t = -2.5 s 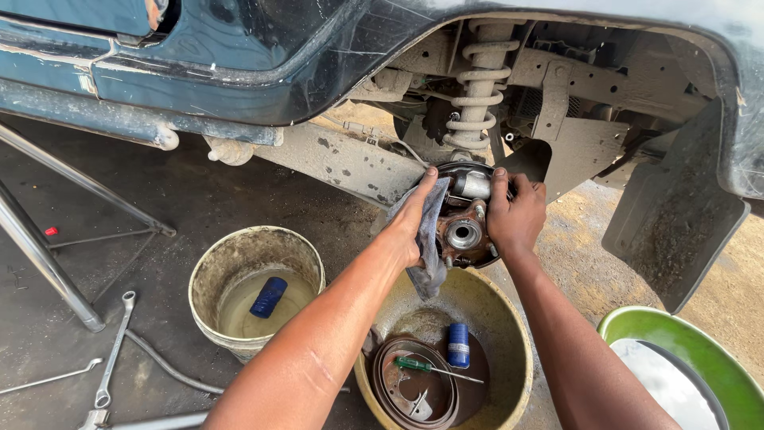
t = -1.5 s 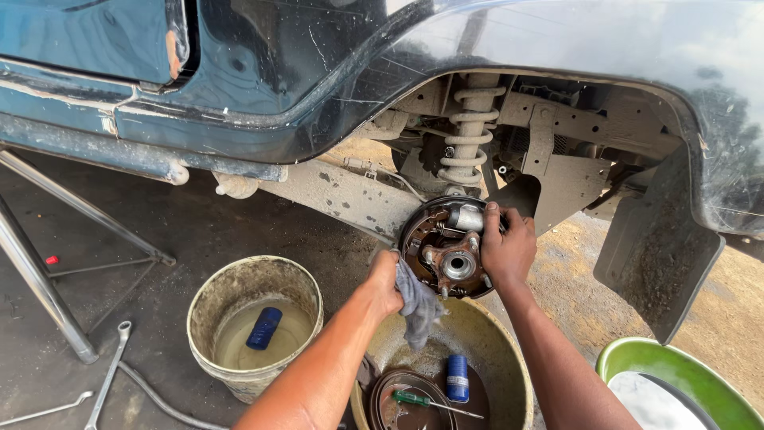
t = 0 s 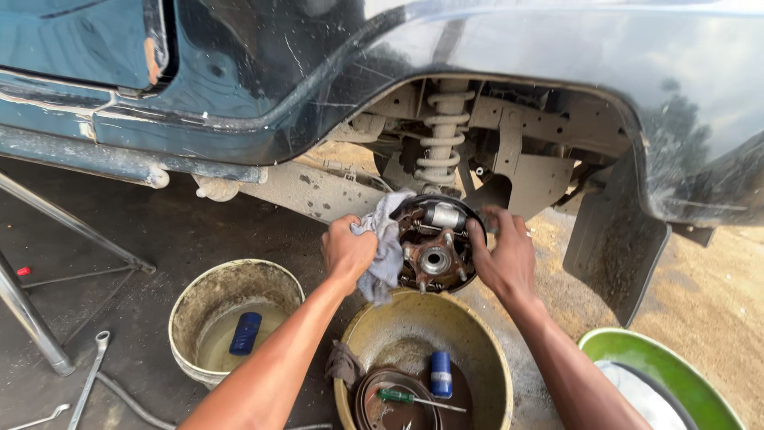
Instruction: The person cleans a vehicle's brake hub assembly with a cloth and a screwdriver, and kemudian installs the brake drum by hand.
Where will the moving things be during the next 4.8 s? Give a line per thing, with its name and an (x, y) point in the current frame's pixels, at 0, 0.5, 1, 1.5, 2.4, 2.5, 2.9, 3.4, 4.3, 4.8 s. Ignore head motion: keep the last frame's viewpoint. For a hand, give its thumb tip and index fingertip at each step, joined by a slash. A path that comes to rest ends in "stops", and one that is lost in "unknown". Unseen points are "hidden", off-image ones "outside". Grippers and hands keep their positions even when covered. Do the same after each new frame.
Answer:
grey-blue cleaning cloth: (382, 245) (463, 221) (426, 341) (424, 301) (459, 297) (456, 301) (431, 311) (453, 290) (465, 293) (481, 257)
left hand: (370, 238)/(374, 228) (437, 237)/(433, 190) (391, 313)/(389, 309) (375, 268)/(379, 268) (378, 270)/(398, 280) (387, 277)/(396, 278) (406, 285)/(401, 281) (415, 282)/(412, 288) (424, 301)/(412, 280) (427, 290)/(433, 287)
right hand: (470, 221)/(488, 207) (502, 207)/(494, 200) (483, 295)/(477, 312) (492, 271)/(452, 290) (519, 251)/(502, 253) (512, 258)/(506, 252) (456, 289)/(453, 286) (512, 255)/(507, 253) (502, 251)/(499, 245) (501, 199)/(493, 185)

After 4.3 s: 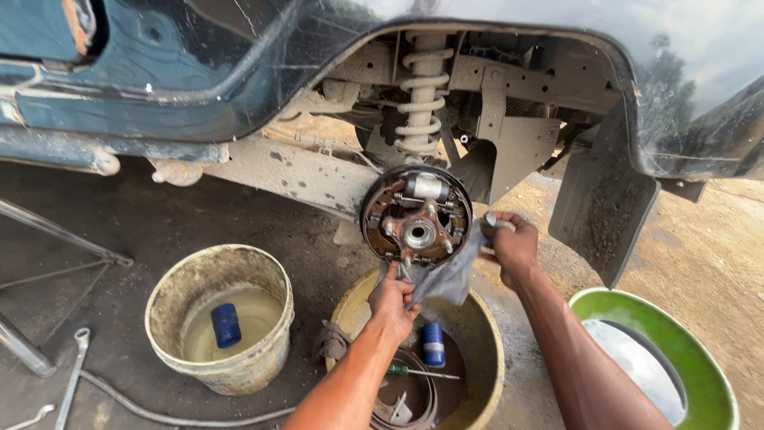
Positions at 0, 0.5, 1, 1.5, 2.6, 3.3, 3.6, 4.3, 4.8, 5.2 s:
grey-blue cleaning cloth: (451, 272) (466, 235) (456, 259) (451, 277) (476, 251) (475, 268) (443, 263) (380, 236) (380, 193) (389, 171)
left hand: (410, 284)/(396, 262) (412, 272)/(419, 269) (360, 267)/(379, 268) (360, 249)/(360, 259) (467, 277)/(462, 281) (450, 288)/(450, 288) (396, 280)/(398, 286) (334, 154)/(332, 158) (361, 140)/(364, 154) (383, 116)/(378, 137)
right hand: (488, 227)/(485, 221) (485, 172)/(476, 158) (477, 202)/(477, 198) (482, 215)/(481, 213) (468, 189)/(466, 185) (477, 192)/(482, 187) (479, 191)/(482, 187) (480, 239)/(477, 239) (463, 192)/(459, 184) (455, 196)/(444, 189)

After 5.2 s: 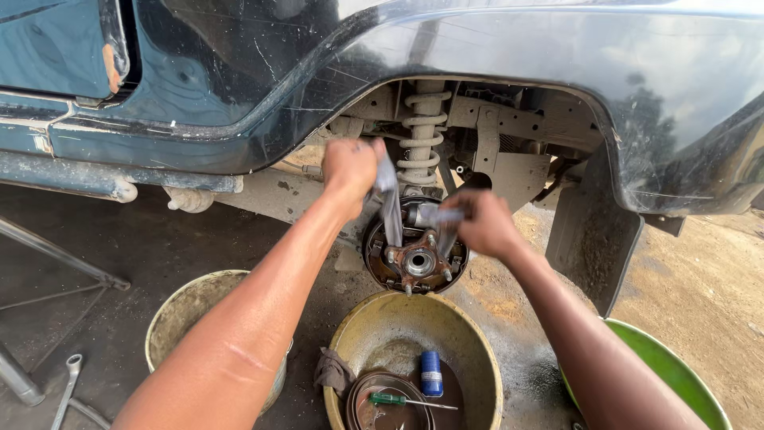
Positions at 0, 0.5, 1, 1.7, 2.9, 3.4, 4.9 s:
grey-blue cleaning cloth: (388, 197) (379, 191) (374, 306) (364, 349) (430, 214) (439, 215) (465, 247)
left hand: (383, 146)/(378, 166) (361, 138)/(363, 157) (334, 322)/(333, 304) (287, 337)/(295, 327) (390, 223)/(392, 212) (394, 229)/(385, 225) (381, 267)/(413, 247)
right hand: (450, 221)/(439, 214) (462, 246)/(447, 237) (473, 273)/(468, 270) (448, 320)/(435, 310) (437, 217)/(442, 204) (460, 222)/(437, 206) (465, 245)/(466, 233)

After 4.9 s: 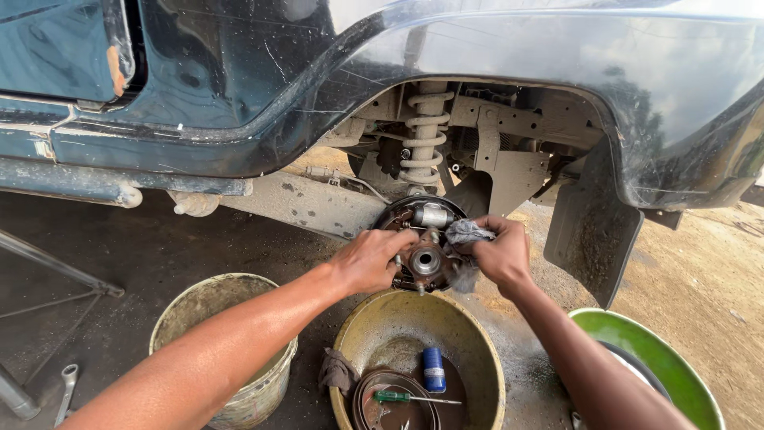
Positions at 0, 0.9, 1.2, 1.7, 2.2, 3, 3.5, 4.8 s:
grey-blue cleaning cloth: (464, 242) (449, 265) (460, 253) (477, 246) (458, 254) (449, 265) (445, 260) (410, 242)
left hand: (382, 264)/(414, 244) (390, 256)/(407, 245) (396, 267)/(399, 255) (381, 275)/(386, 265) (403, 286)/(416, 239) (392, 285)/(423, 230) (396, 285)/(424, 232) (400, 273)/(399, 226)
right hand: (464, 241)/(465, 228) (455, 270)/(447, 258) (463, 255)/(459, 240) (480, 242)/(479, 228) (460, 262)/(457, 244) (421, 278)/(452, 267) (423, 283)/(440, 280) (436, 236)/(422, 227)

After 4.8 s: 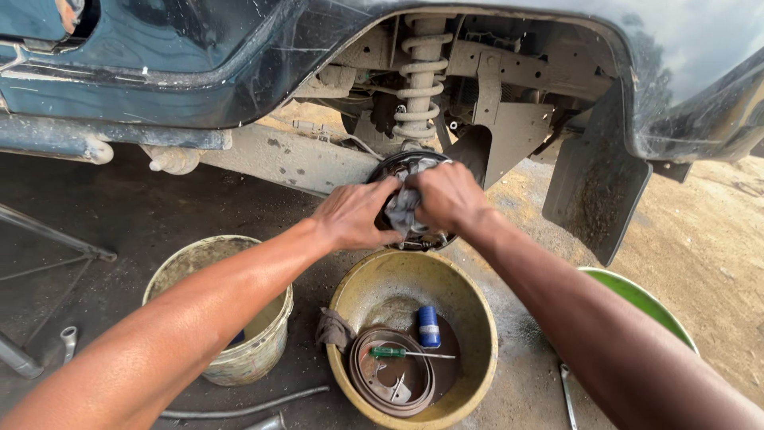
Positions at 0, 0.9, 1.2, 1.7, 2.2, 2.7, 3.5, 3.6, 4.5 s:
grey-blue cleaning cloth: (406, 205) (429, 359) (410, 401) (417, 403) (447, 313) (435, 368) (421, 373) (443, 365) (486, 324)
rusty brake drum: (392, 371) (392, 371) (392, 371) (401, 366) (423, 344) (432, 363) (436, 346) (447, 347) (462, 319)
left hand: (395, 238)/(394, 189) (393, 205)/(371, 200) (381, 207)/(358, 204) (342, 244)/(321, 242) (337, 242)/(321, 240) (334, 253)/(318, 248) (321, 261)/(316, 254) (327, 258)/(320, 250) (324, 260)/(320, 247)
right hand: (434, 199)/(418, 191) (393, 354)/(403, 342) (381, 402)/(391, 388) (396, 391)/(400, 384) (415, 294)/(418, 298) (406, 362)/(412, 352) (401, 347)/(410, 352) (420, 335)/(430, 334) (482, 297)/(488, 296)

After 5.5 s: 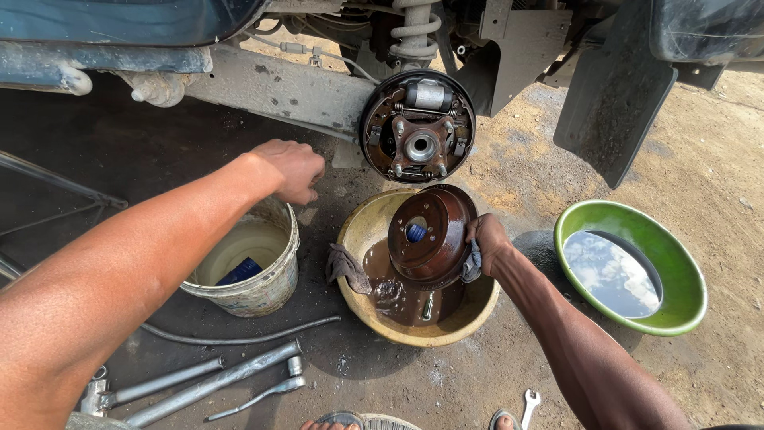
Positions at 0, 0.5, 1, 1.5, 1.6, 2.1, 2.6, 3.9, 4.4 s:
grey-blue cleaning cloth: (472, 260) (468, 259) (481, 271) (617, 236) (642, 222) (583, 131) (501, 184) (440, 105) (369, 170)
rusty brake drum: (431, 236) (429, 234) (443, 255) (537, 219) (551, 196) (478, 88) (432, 149) (415, 159) (428, 158)
left hand: (309, 200)/(303, 188) (310, 201)/(306, 187) (314, 201)/(308, 187) (429, 107)/(396, 135) (453, 85)/(417, 122) (429, 66)/(425, 70) (375, 138)/(376, 132) (364, 138)/(352, 144) (375, 131)/(351, 139)
right hand: (469, 235)/(474, 232) (466, 233)/(474, 229) (469, 249)/(467, 249) (530, 225)/(540, 199) (553, 211)/(566, 181) (472, 169)/(488, 162) (439, 219)/(439, 207) (431, 106)/(451, 75) (373, 179)/(381, 157)

